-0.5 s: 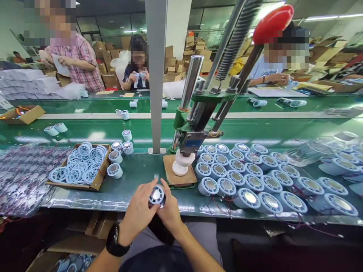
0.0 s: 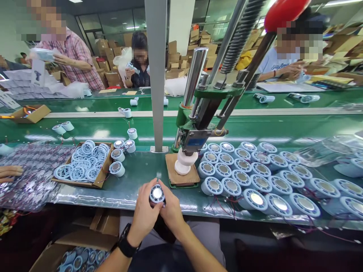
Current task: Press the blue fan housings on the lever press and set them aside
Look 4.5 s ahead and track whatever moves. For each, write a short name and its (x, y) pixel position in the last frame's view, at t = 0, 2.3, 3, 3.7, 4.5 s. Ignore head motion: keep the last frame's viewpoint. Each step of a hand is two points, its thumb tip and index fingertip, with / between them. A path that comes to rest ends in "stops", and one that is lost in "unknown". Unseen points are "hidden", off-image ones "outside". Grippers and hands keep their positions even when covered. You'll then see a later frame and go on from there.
blue fan housing: (157, 196) (183, 166) (166, 184) (159, 165) (159, 165)
blue fan housing: (117, 168) (152, 169) (148, 173) (140, 189) (161, 200)
blue slotted plastic ring: hidden hidden hidden (101, 171) (142, 188)
left hand: (156, 202)/(157, 181) (158, 170)/(147, 167) (90, 164)/(86, 161) (95, 168)/(99, 162) (143, 195)/(140, 177)
right hand: (157, 199)/(158, 180) (240, 98)/(281, 50) (162, 183)/(169, 167) (140, 194)/(135, 187) (160, 205)/(157, 193)

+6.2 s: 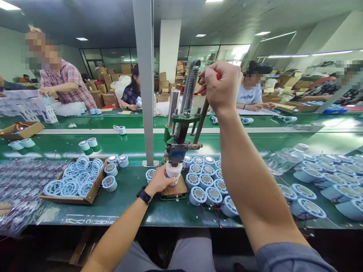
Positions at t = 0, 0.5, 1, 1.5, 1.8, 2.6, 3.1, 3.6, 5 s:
press lever with red knob: (218, 76) (214, 223) (210, 81) (214, 80) (214, 80) (214, 80) (214, 80) (214, 80) hidden
blue fan housing: (172, 178) (171, 177) (172, 180) (138, 179) stops
blue fan housing: (109, 184) (109, 184) (109, 184) (109, 184) (108, 184) (163, 211) (153, 207) (153, 209) (171, 178)
blue slotted plastic ring: hidden hidden hidden hidden (84, 186) (125, 197) (153, 205) (153, 206) hidden
left hand: (177, 178)/(176, 166) (177, 185)/(165, 162) (178, 188)/(161, 164) (135, 194)/(133, 178) (85, 185)/(88, 184) (125, 201)/(123, 189) (152, 213)/(148, 191) (151, 213)/(146, 191) (131, 150)/(128, 142)
right hand: (216, 60)/(202, 81) (221, 237)/(213, 225) (213, 66)/(201, 74) (126, 175)/(120, 168) (107, 192)/(103, 183) (159, 216)/(157, 205) (152, 214)/(155, 195) (155, 214)/(158, 189) unknown

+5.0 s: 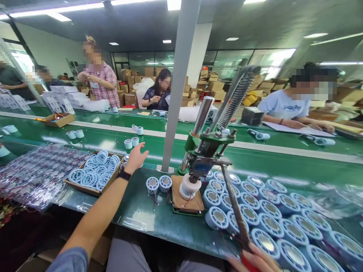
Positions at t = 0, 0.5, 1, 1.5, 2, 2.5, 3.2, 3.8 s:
blue fan housing: (188, 190) (188, 190) (190, 190) (150, 211) (157, 169) stops
blue fan housing: (135, 141) (139, 140) (146, 136) (130, 186) (131, 185) (154, 219) (169, 219) (164, 216)
blue fan housing: (128, 144) (134, 142) (138, 140) (135, 160) (132, 182) stops
blue slotted plastic ring: hidden hidden hidden hidden hidden (120, 199) (150, 208) (164, 215)
left hand: (149, 151)/(147, 143) (139, 144)/(138, 140) (144, 141)/(145, 137) (126, 191)/(129, 181) (95, 174)/(95, 170) (115, 190)/(121, 186) (150, 214)/(148, 193) (160, 223)/(164, 193)

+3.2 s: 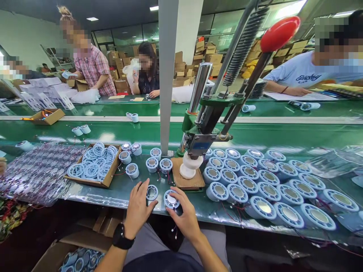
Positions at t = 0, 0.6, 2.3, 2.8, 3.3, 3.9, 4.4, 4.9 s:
blue fan housing: (171, 200) (166, 198) (188, 171) (186, 171) (162, 193) (158, 175) stops
blue fan housing: (132, 171) (132, 171) (135, 171) (133, 172) (133, 172) (128, 170) (169, 203) (165, 202)
blue slotted plastic ring: (151, 193) (166, 197) hidden hidden hidden hidden hidden hidden
blue slotted plastic ring: hidden hidden hidden hidden (119, 178) (129, 192) (148, 195) (166, 200)
left hand: (152, 198)/(148, 179) (163, 205)/(163, 177) (133, 174)/(136, 165) (89, 171)/(92, 166) (113, 181)/(115, 181) (128, 197)/(129, 185) (149, 200)/(144, 181) (164, 206)/(167, 186)
right hand: (169, 205)/(168, 195) (167, 204)/(170, 186) unknown

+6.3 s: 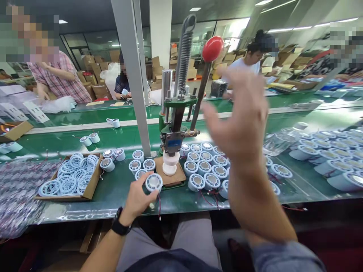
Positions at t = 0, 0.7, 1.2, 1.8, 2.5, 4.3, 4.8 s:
press lever with red knob: (213, 48) (222, 53) (276, 126) (211, 54) stops
blue fan housing: (149, 165) (149, 165) (149, 165) (149, 165) (147, 181) hidden hidden
blue fan housing: (134, 167) (134, 167) (134, 167) (134, 167) (134, 167) (140, 163) (139, 175)
blue fan housing: (138, 156) (138, 156) (138, 156) (138, 156) (138, 156) (140, 154) (142, 164)
blue fan housing: (141, 175) (141, 175) (141, 175) (141, 175) (129, 184) hidden hidden
blue fan housing: (154, 184) (169, 166) (170, 166) (160, 194) (139, 194) hidden hidden
left hand: (154, 190)/(153, 174) (175, 172)/(171, 155) (175, 171)/(164, 151) (157, 200)/(155, 180) (126, 192)/(132, 178) (144, 164)/(144, 154) (133, 165)/(134, 155)
right hand: (201, 104)/(206, 73) (233, 40)/(209, 43) (240, 131)/(238, 124) (191, 142)/(191, 127) (140, 205)/(135, 182) unknown

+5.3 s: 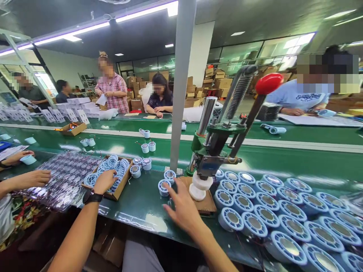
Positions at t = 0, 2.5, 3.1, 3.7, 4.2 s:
blue fan housing: (145, 148) (145, 148) (159, 148) (154, 176) (149, 185)
blue fan housing: (152, 146) (152, 146) (166, 146) (161, 168) (145, 175)
blue slotted plastic ring: hidden (110, 169) (144, 199) stops
left hand: (116, 178)/(117, 175) (114, 169)/(115, 166) (143, 203)/(149, 202) (132, 202)/(138, 190) (145, 204)/(144, 192)
right hand: (166, 204)/(166, 184) (178, 202)/(175, 187) (157, 149)/(163, 145) (152, 179)/(154, 171) (152, 185)/(156, 172)

